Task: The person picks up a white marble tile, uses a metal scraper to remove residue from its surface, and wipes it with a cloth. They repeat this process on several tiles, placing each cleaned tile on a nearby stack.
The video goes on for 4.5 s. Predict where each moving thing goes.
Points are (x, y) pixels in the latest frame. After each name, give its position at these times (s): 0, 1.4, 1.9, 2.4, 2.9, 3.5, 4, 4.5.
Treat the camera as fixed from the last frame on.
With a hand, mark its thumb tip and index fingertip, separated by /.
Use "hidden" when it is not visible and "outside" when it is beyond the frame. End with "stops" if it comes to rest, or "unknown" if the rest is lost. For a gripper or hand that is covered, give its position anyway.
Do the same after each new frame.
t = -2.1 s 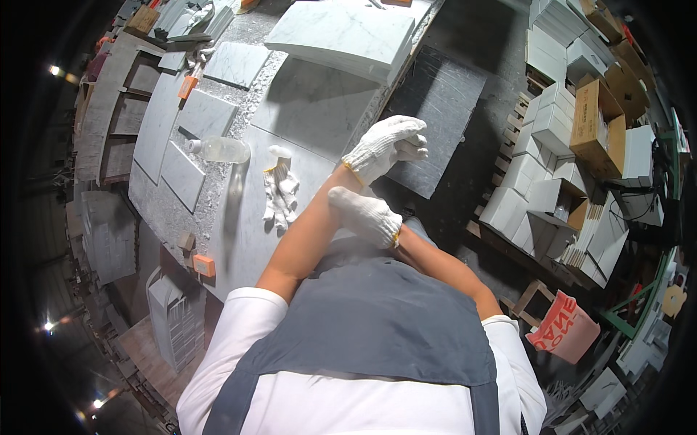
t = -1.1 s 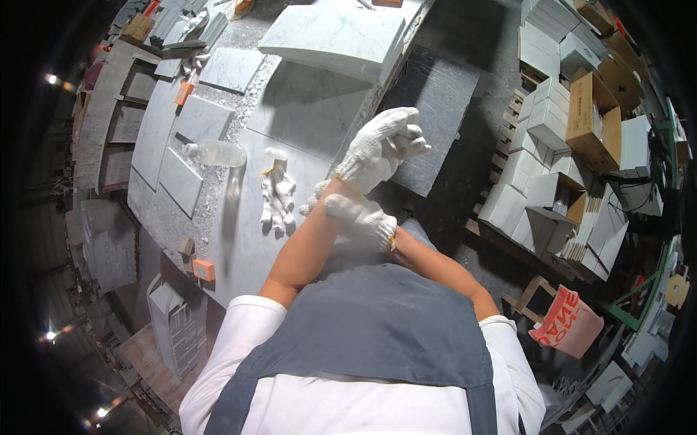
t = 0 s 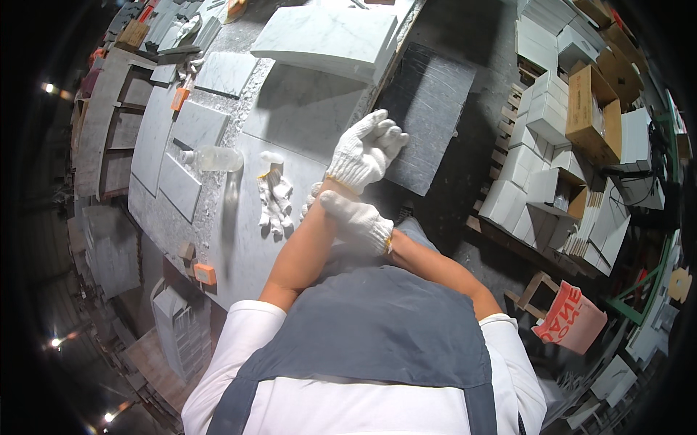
left hand: (375, 113)/(380, 115) (393, 130)/(402, 130) (387, 125)/(397, 124) (385, 124)/(391, 126) (367, 129)/(375, 130) (330, 215)/(324, 232) (336, 220)/(330, 227) (349, 200)/(350, 207)
right hand: (322, 198)/(318, 206) (326, 208)/(323, 208) (327, 204)/(323, 208) (332, 200)/(328, 208) (330, 214)/(334, 215) (428, 194)/(429, 200) (417, 182)/(420, 191) (430, 182)/(429, 191)

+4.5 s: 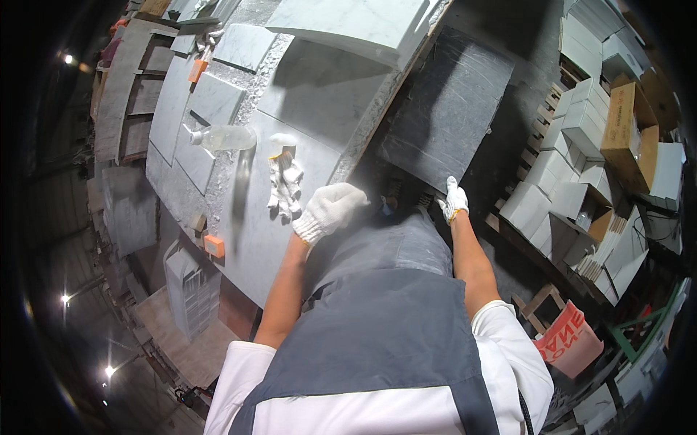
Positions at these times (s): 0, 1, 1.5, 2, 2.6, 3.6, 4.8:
dark gray slab-topped stool: (449, 109) (470, 148) (464, 144) (464, 144) (464, 144) (464, 144) hidden
left hand: (358, 195)/(360, 202) (401, 222)/(395, 220) (420, 190)/(416, 180) (382, 192)/(380, 184) (368, 200)/(367, 200) (354, 179)/(355, 175) (326, 4)/outside
right hand: (453, 176)/(450, 185) (472, 217)/(485, 212) (327, 223)/(336, 216) (298, 232)/(314, 225) (276, 241)/(297, 234) (271, 245)/(289, 231) (375, 5)/outside

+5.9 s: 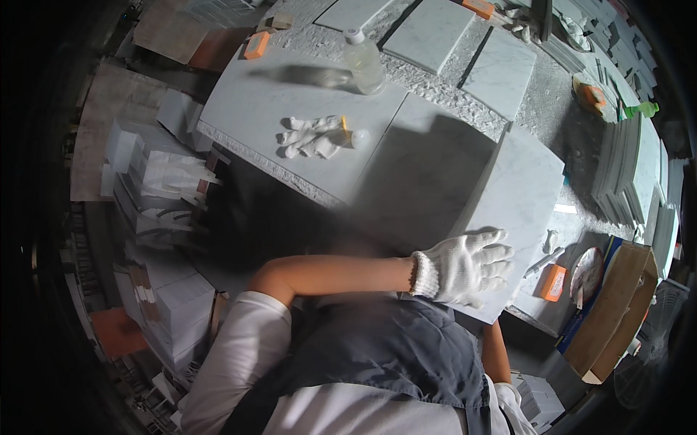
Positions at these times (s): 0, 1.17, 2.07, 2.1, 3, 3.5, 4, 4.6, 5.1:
small white glue bottle: (358, 138) (358, 138) (358, 138) (358, 138) (358, 138) (358, 138) (350, 127) (411, 166) (401, 179)
left hand: (478, 301)/(500, 277) (394, 151)/(408, 166) (459, 140)/(462, 141) (460, 138)/(465, 141) (471, 147)/(466, 122) (371, 158)/(354, 143) (365, 133)/(340, 123) (426, 170)/(418, 152) (416, 185)/(407, 167)
right hand: (505, 273)/(511, 263) (517, 263)/(523, 256) (511, 271)/(516, 265) (511, 270)/(516, 264) (515, 266)/(523, 259) (503, 288)/(509, 277) (496, 307)/(509, 287) (493, 185)/(522, 159) (515, 161)/(538, 132)

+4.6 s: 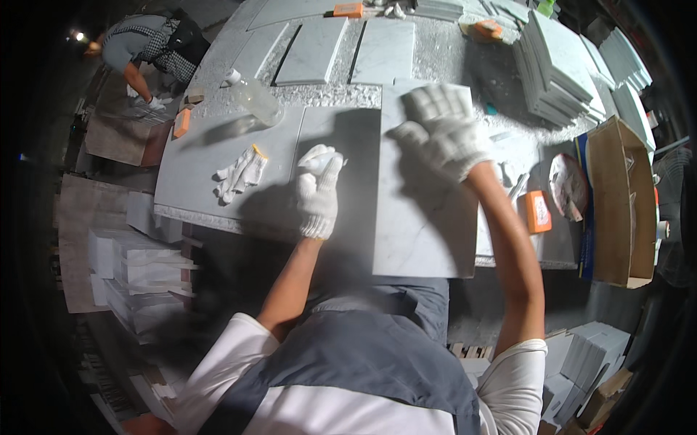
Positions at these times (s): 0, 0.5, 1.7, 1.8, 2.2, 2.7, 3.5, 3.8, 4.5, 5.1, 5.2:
small white glue bottle: (319, 163) (320, 181) (331, 177) (332, 178) (331, 176) (330, 176) (330, 176) (334, 176) stops
flat metal scraper blade: (573, 208) (573, 208) (573, 208) (573, 208) (575, 208) (568, 194) (571, 194) (523, 167) (443, 154) (512, 168) (543, 168)
left hand: (335, 161)/(322, 149) (336, 182)/(324, 170) (341, 174)/(344, 174) (338, 172)/(342, 173) (330, 169)/(345, 169) (325, 173)/(342, 164) (322, 176)/(336, 165) (330, 177)/(346, 169) (336, 179)/(348, 177) (346, 180)/(345, 168) (345, 179)/(343, 166)
right hand: (397, 138)/(417, 103) (409, 107)/(423, 73) (562, 239)/(577, 235) (569, 229)/(588, 225) (579, 213)/(582, 210) (571, 204)/(574, 201) (577, 209)/(576, 204) (544, 183)/(538, 174) (466, 167)/(472, 152) (510, 194)/(502, 182) (536, 193)/(526, 185)

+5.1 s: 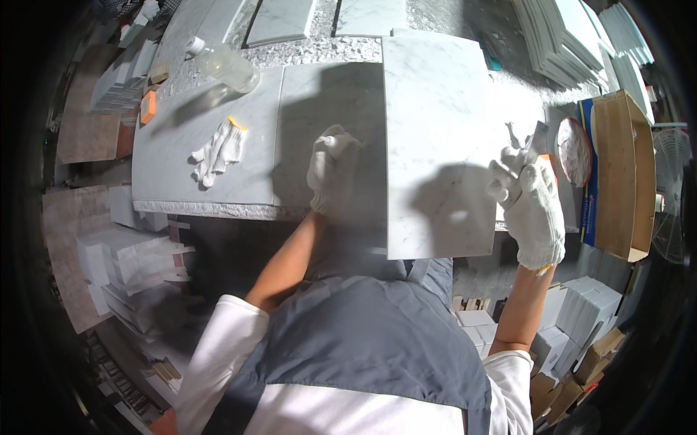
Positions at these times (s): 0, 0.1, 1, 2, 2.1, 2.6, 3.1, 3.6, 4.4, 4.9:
flat metal scraper blade: (537, 141) (567, 143) (568, 156) (480, 115) (466, 114) (458, 111) (469, 134) (432, 126) stops
left hand: (339, 146)/(336, 131) (338, 145)/(334, 129) (339, 144)/(328, 131) (346, 140)/(344, 138) (348, 140)/(346, 139) (353, 141)/(345, 133) (354, 142)/(341, 129) (354, 142)/(342, 132) (354, 143)/(342, 132) (348, 142)/(347, 133)
right hand: (533, 169)/(522, 152) (558, 168)/(546, 158) (571, 165)/(573, 163) (505, 130)/(502, 118) (489, 127)/(487, 114) (481, 135)/(483, 121) (489, 159)/(483, 128) (443, 157)/(438, 121) (447, 169)/(443, 140) (447, 162)/(443, 137)

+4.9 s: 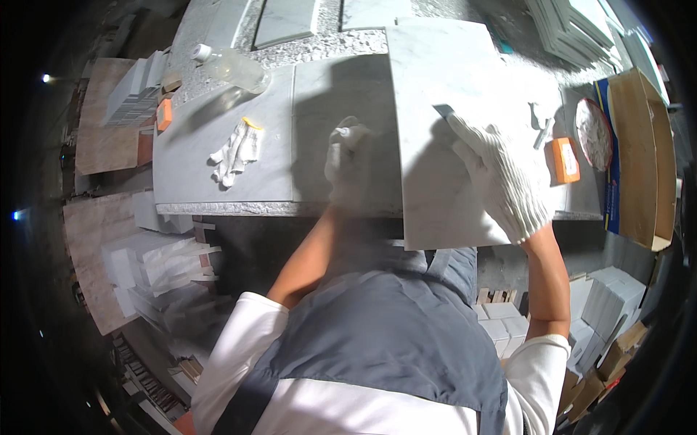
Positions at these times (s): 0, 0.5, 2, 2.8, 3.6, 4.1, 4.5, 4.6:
small white glue bottle: (346, 134) (363, 93) (384, 83) (385, 82) (383, 82) (328, 86) (307, 107) (309, 104)
flat metal scraper blade: (446, 113) (459, 143) (460, 144) (460, 144) (461, 144) (468, 148) (475, 153) (473, 153)
left hand: (364, 135)/(363, 125) (373, 105)/(363, 71) (371, 90)/(391, 65) (366, 89)/(389, 65) (367, 92)/(389, 66) (344, 90)/(327, 83) (325, 108)/(308, 99) (327, 107)/(308, 98)
right hand: (462, 149)/(457, 123) (471, 179)/(465, 144) (466, 186)/(472, 147) (465, 186)/(473, 148) (465, 187)/(473, 147) (477, 186)/(479, 154) (484, 188)/(482, 155) (484, 187)/(480, 153)

